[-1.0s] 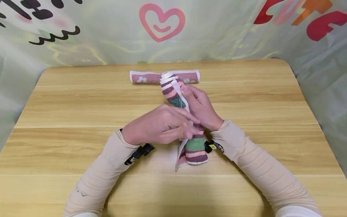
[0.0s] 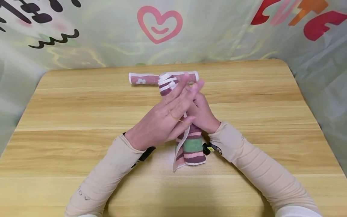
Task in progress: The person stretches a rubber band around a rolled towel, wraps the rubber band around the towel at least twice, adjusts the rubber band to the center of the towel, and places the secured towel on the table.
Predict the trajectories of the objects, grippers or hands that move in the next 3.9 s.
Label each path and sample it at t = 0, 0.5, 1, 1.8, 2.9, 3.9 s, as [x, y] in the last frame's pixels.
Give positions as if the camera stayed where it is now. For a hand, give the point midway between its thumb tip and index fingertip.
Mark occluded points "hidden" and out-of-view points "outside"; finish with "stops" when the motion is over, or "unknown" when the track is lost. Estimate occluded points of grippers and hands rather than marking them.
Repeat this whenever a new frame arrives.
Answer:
thin yellow rubber band: [173, 115] [171, 108] [166, 94] [162, 89] [174, 102] [170, 110]
left hand: [197, 104] [180, 85] [172, 77] [178, 82] [176, 99] [175, 102]
right hand: [182, 94] [187, 87] [187, 87] [181, 94] [174, 107] [175, 111]

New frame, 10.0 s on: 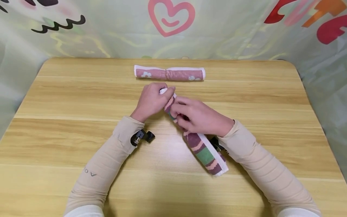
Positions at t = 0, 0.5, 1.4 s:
right hand: [178, 118] [185, 108] [179, 107]

